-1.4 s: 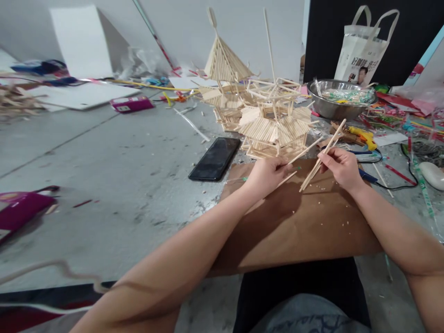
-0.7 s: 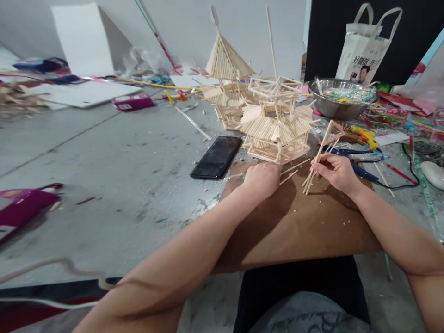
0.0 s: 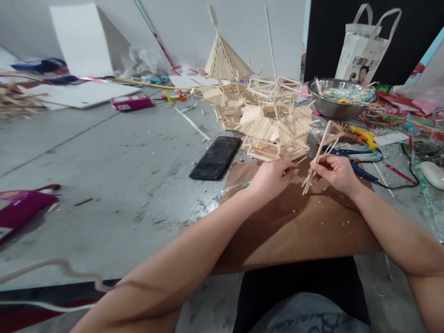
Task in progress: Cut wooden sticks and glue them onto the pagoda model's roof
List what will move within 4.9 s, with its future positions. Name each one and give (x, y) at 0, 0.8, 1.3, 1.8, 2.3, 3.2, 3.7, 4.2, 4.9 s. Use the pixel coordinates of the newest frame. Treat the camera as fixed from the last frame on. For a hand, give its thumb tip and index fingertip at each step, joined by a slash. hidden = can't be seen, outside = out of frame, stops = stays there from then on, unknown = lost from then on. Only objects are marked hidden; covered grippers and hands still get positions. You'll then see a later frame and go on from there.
blue pipe cutter: (357, 162) (357, 162) (357, 162) (357, 162) (349, 159) (370, 113) (394, 122) (385, 121) (372, 121)
small bunch of wooden sticks: (318, 157) (306, 159) (303, 162) (305, 163) (303, 163) (304, 167) (307, 168) (304, 166) (296, 159)
pair of long wooden sticks: (297, 164) (280, 177) (265, 188) stops
left hand: (295, 172)/(296, 172) (310, 167)/(312, 170) (308, 173)/(311, 174) (310, 176)/(314, 176) (309, 173)/(310, 178) (314, 175)/(314, 179) (315, 178)/(315, 182) (313, 177)/(312, 184) (304, 168)/(304, 173)
right hand: (312, 167)/(311, 168) (301, 183)/(298, 186) (302, 187)/(302, 191) (307, 185)/(307, 188) (349, 167)/(353, 165) (365, 130)/(374, 131) (372, 138)/(377, 141) unknown

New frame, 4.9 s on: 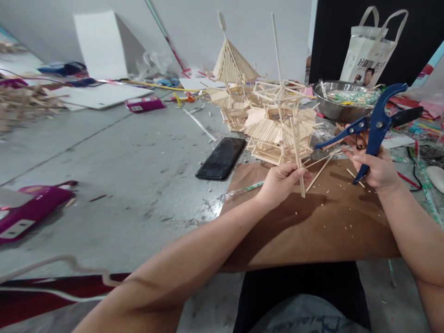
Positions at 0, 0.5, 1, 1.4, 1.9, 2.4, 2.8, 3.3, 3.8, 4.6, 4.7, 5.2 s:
blue pipe cutter: (376, 125) (340, 141) (359, 136) (356, 145) (338, 157) (323, 171) (324, 172) (324, 173) (322, 172) (321, 170) stops
small bunch of wooden sticks: (299, 162) (300, 160) (306, 163) (315, 176) (305, 164) (309, 169) (309, 170) (308, 171) (306, 171) (302, 171) (302, 171) (307, 162)
left hand: (307, 170)/(307, 175) (306, 173)/(308, 177) (310, 177)/(310, 186) (318, 188)/(315, 199) (308, 179)/(306, 191) (310, 183)/(305, 193) (310, 185)/(304, 194) (308, 185)/(304, 195) (307, 182)/(302, 194) (306, 177)/(301, 185) (306, 176)/(302, 181) (309, 169)/(306, 175)
right hand: (353, 156)/(348, 136) (339, 164)/(333, 149) (346, 169)/(345, 157) (350, 171)/(332, 164) (344, 172)/(333, 153) (339, 185)/(321, 167) (341, 185)/(322, 168) (340, 184)/(324, 169) (336, 186)/(322, 173) (330, 186)/(322, 175) (330, 185)/(322, 175) (329, 185)/(322, 170)

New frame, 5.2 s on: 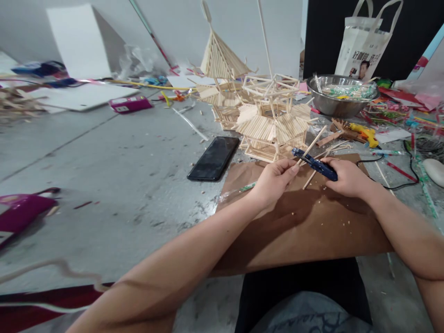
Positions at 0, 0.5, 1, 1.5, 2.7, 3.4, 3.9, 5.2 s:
small bunch of wooden sticks: (302, 159) (305, 158) (308, 162) (310, 164) (309, 160) (312, 168) (310, 161) (310, 167)
left hand: (304, 166)/(301, 172) (305, 166)/(299, 177) (306, 169)/(300, 180) (309, 174)/(300, 180) (307, 169)/(300, 179) (305, 177)/(296, 188) (307, 172)/(297, 182) (308, 177)/(296, 185)
right hand: (326, 182)/(318, 167) (330, 182)/(316, 161) (333, 181)/(318, 159) (330, 182)/(316, 162) (327, 183)/(315, 162) (324, 183)/(315, 166) (323, 182)/(315, 163) (326, 184)/(311, 161)

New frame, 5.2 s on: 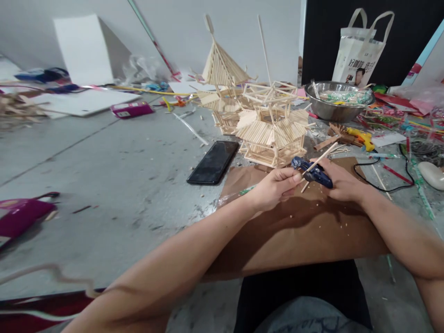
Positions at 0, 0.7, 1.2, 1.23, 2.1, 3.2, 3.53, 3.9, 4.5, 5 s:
blue pipe cutter: (314, 172) (331, 154) (348, 165) stops
small bunch of wooden sticks: (307, 170) (310, 174) (301, 172) (301, 172) (305, 181) (307, 180) (305, 192) (283, 175) (283, 176) (283, 181)
left hand: (305, 180)/(294, 188) (306, 181)/(298, 193) (302, 176)/(297, 187) (303, 176)/(297, 188) (308, 181)/(302, 192) (307, 178)/(302, 189) (312, 192)/(302, 204) (289, 176)/(286, 184) (287, 181)/(282, 186) (286, 182)/(283, 182)
right hand: (324, 187)/(309, 165) (333, 166)/(328, 140) (342, 150)/(344, 133) (339, 153)/(338, 137) (318, 177)/(310, 177) (314, 175)/(316, 177) (316, 184)/(314, 185) (317, 176)/(313, 177) (315, 175)/(312, 175) (327, 159)/(326, 158)

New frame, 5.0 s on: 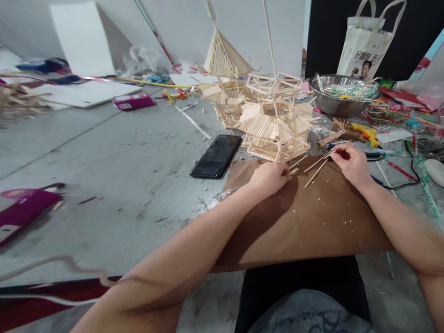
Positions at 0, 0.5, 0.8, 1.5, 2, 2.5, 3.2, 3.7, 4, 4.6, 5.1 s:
pair of long wooden sticks: (290, 166) (287, 169) (289, 170) (299, 163) (298, 164) (308, 169) (301, 160) (303, 158) (307, 160) (312, 162) (315, 160)
clear green-printed chopstick wrapper: (225, 192) (225, 192) (225, 192) (258, 191) (279, 191) (289, 220) (306, 229) (326, 223) (328, 225) stops
single wooden stick: hidden (285, 192) (285, 192) (285, 192) (283, 199) (291, 196) (289, 211) stops
left hand: (289, 177)/(287, 177) (279, 174)/(276, 177) (277, 175)/(275, 179) (287, 171)/(288, 173) (294, 171)/(298, 167) (304, 180)/(301, 183) (302, 174)/(298, 177) (310, 177)/(306, 176) (312, 181)/(309, 182) (312, 186)/(314, 183) (312, 186)/(308, 190)
right hand: (332, 154)/(331, 153) (339, 152)/(334, 149) (317, 172)/(313, 171) (307, 184)/(300, 183) (301, 191)/(300, 191) (312, 173)/(313, 173) (315, 202)/(316, 201) (310, 178)/(306, 169) (311, 180)/(307, 175) (310, 182)/(309, 176) (311, 178)/(307, 177)

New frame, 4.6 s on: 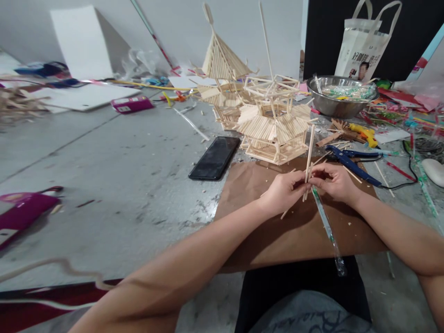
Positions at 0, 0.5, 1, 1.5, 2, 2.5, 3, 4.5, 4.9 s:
blue pipe cutter: (351, 161) (351, 161) (351, 161) (351, 161) (351, 161) (351, 161) (344, 156) (354, 134) (344, 144)
pair of long wooden sticks: (309, 163) (312, 161) (311, 165) (311, 166) (311, 166) (304, 155) (301, 155) (309, 161) (310, 167)
clear green-printed chopstick wrapper: (327, 226) (328, 226) (328, 227) (329, 227) (329, 227) (355, 244) stops
left hand: (310, 186)/(312, 184) (311, 187)/(307, 191) (312, 188)/(305, 195) (312, 189)/(311, 193) (312, 190)/(311, 195) (308, 179)/(308, 187) (305, 177)/(304, 185) (307, 182)/(304, 191) (311, 188)/(306, 196)
right hand: (308, 183)/(307, 176) (309, 179)/(305, 178) (309, 182)/(306, 183) (310, 185)/(309, 186) (310, 183)/(308, 186) (334, 155)/(331, 150) (350, 165)/(355, 164) (348, 165)/(341, 169) (339, 172)/(321, 162)

